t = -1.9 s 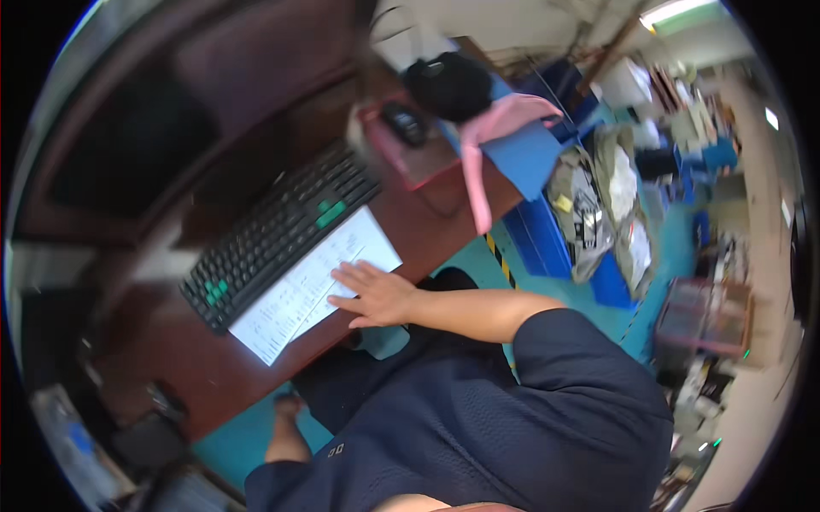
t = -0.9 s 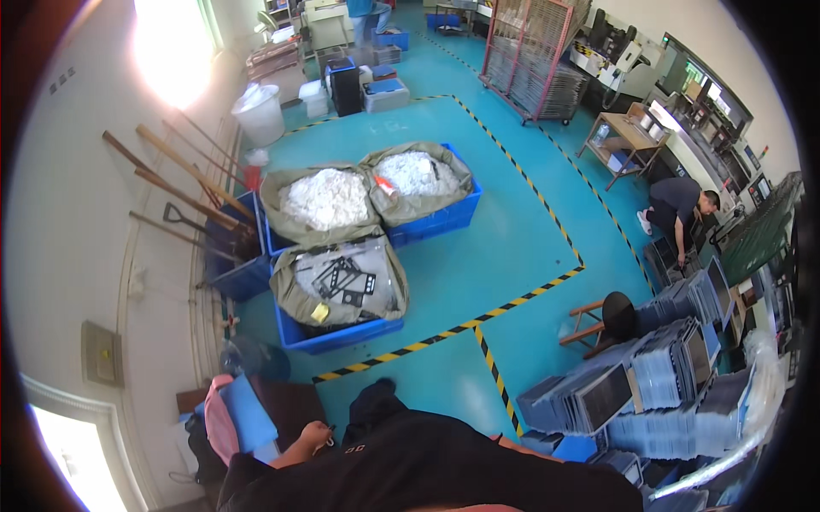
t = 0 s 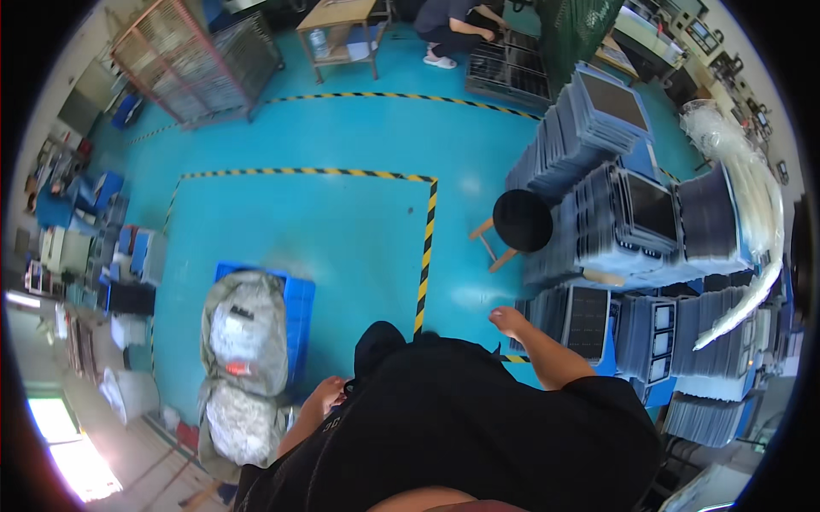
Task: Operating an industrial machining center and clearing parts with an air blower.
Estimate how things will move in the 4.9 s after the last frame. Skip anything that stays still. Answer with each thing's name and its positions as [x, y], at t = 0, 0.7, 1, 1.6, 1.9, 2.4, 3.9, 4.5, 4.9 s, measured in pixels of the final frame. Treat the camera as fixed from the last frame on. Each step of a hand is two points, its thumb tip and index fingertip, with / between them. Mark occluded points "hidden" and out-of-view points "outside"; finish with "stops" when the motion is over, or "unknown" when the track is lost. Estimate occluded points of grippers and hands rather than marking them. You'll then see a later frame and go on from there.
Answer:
small dark USB drive: hidden [430, 92] [486, 39] [577, 65] [617, 107] [660, 98] [683, 42] [689, 25] [693, 21]
left hand: [347, 381]/[347, 383] [427, 91]/[427, 96] [480, 34]/[485, 39] [565, 50]/[565, 55] [610, 87]/[608, 90] [657, 94]/[656, 98] [681, 38]/[679, 39] [662, 43]/[660, 44] [647, 44]/[644, 44]
right hand: [489, 315]/[492, 314] [453, 113]/[451, 110] [483, 35]/[479, 36] [579, 65]/[576, 67] [615, 105]/[613, 107] [658, 96]/[659, 100] [680, 43]/[681, 41] [689, 27]/[690, 26] [693, 22]/[695, 23]

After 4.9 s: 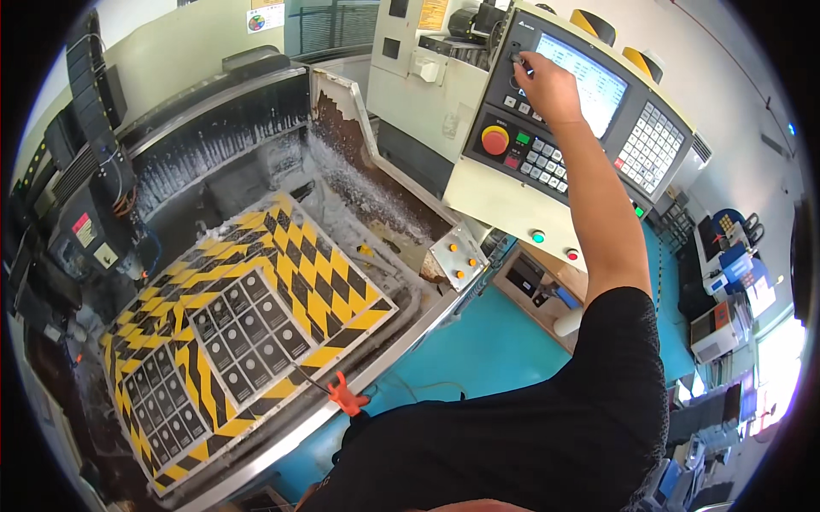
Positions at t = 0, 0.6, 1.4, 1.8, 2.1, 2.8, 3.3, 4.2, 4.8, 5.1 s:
left hand: [346, 459]/[338, 450] [327, 473]/[325, 466] [381, 425]/[379, 419] [468, 381]/[469, 365] [537, 263]/[545, 232] [547, 172]/[565, 140] stops
right hand: [516, 65]/[522, 58] [531, 73]/[547, 63] [642, 138]/[664, 119] [638, 143]/[654, 111] [644, 149]/[660, 118] [649, 133]/[692, 133] [662, 162]/[681, 154] [650, 179]/[658, 167] [643, 184]/[664, 170] [645, 163]/[663, 161]

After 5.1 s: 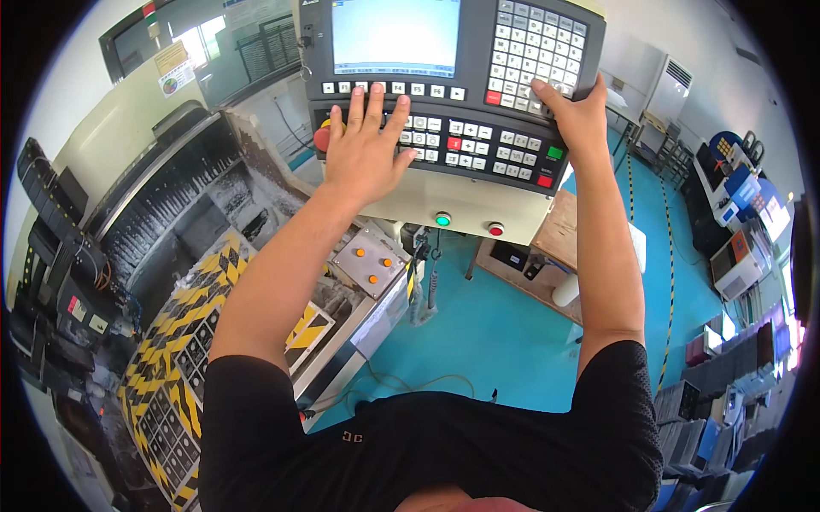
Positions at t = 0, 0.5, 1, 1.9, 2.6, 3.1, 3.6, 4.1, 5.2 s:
right hand: [541, 81]/[578, 70] [549, 111]/[593, 81] [551, 109]/[594, 83] unknown

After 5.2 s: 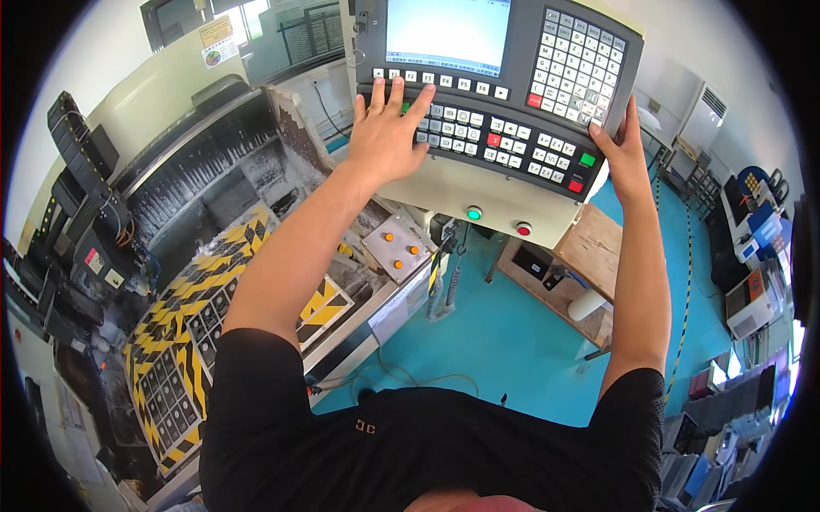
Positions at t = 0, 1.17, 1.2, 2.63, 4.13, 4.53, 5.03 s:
orange air blow gun: [309, 389] [309, 389] [309, 389] [309, 389] [309, 389] [309, 389] [197, 423]
left hand: [422, 140]/[432, 86] [418, 152]/[425, 101] [418, 152]/[424, 101] [448, 147]/[445, 110] [409, 169]/[407, 120] [384, 441]/[384, 422] outside

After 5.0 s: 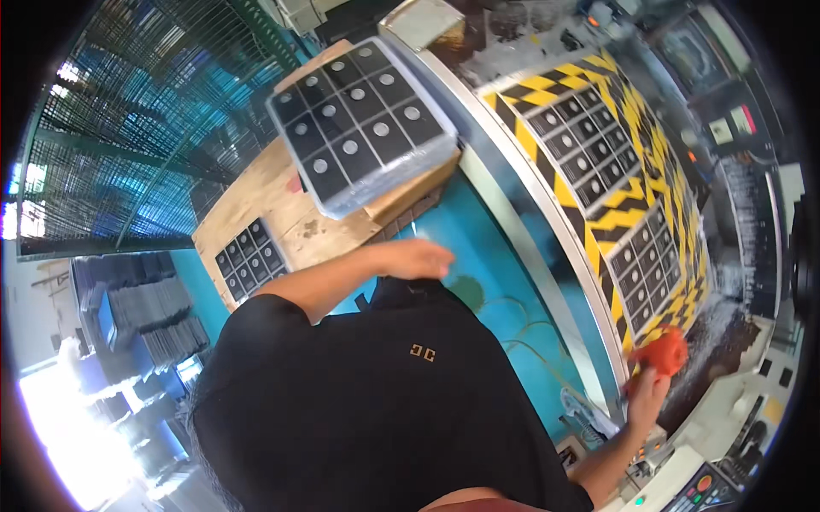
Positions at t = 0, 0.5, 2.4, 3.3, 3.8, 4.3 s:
orange air blow gun: [661, 355] [668, 230] [693, 170] [648, 357] [665, 309] [633, 335]
left hand: [444, 271]/[448, 261] [314, 117]/[314, 94] [320, 123]/[321, 100] [411, 123]/[414, 96] unknown
right hand: [643, 362]/[645, 348] [649, 264]/[657, 259] [703, 233]/[710, 205] [629, 350]/[635, 360] [649, 305]/[652, 316] [625, 336]/[633, 346]

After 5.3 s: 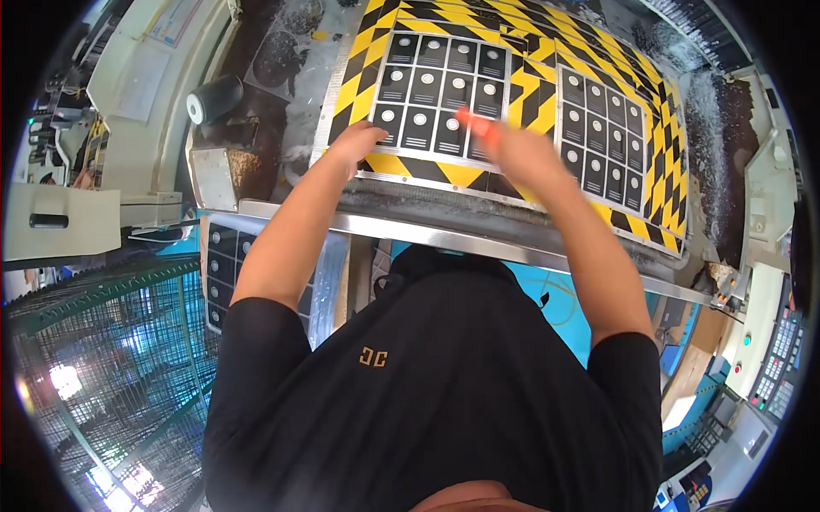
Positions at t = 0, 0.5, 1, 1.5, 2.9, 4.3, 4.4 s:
orange air blow gun: [480, 128] [501, 209] [667, 210] [639, 279] [656, 263] [506, 332] [520, 338]
clear sheet with twelve black panels: [439, 97] [443, 96] [469, 73] [642, 94] [599, 135] [332, 385] [332, 384]
clear sheet with twelve black panels: [601, 138] [601, 138] [601, 138] [601, 138] [600, 154] [334, 386] [334, 386]
left hand: [388, 131]/[381, 124] [388, 127]/[383, 124] [398, 56]/[412, 43] [615, 43]/[613, 34] [566, 156]/[549, 138] [359, 418]/[356, 418] [359, 418]/[357, 418]
right hand: [485, 152]/[502, 142] [515, 219]/[534, 211] [652, 225]/[664, 226] [641, 292]/[651, 291] [663, 265]/[668, 265] [495, 344]/[504, 328] [501, 350]/[513, 337]

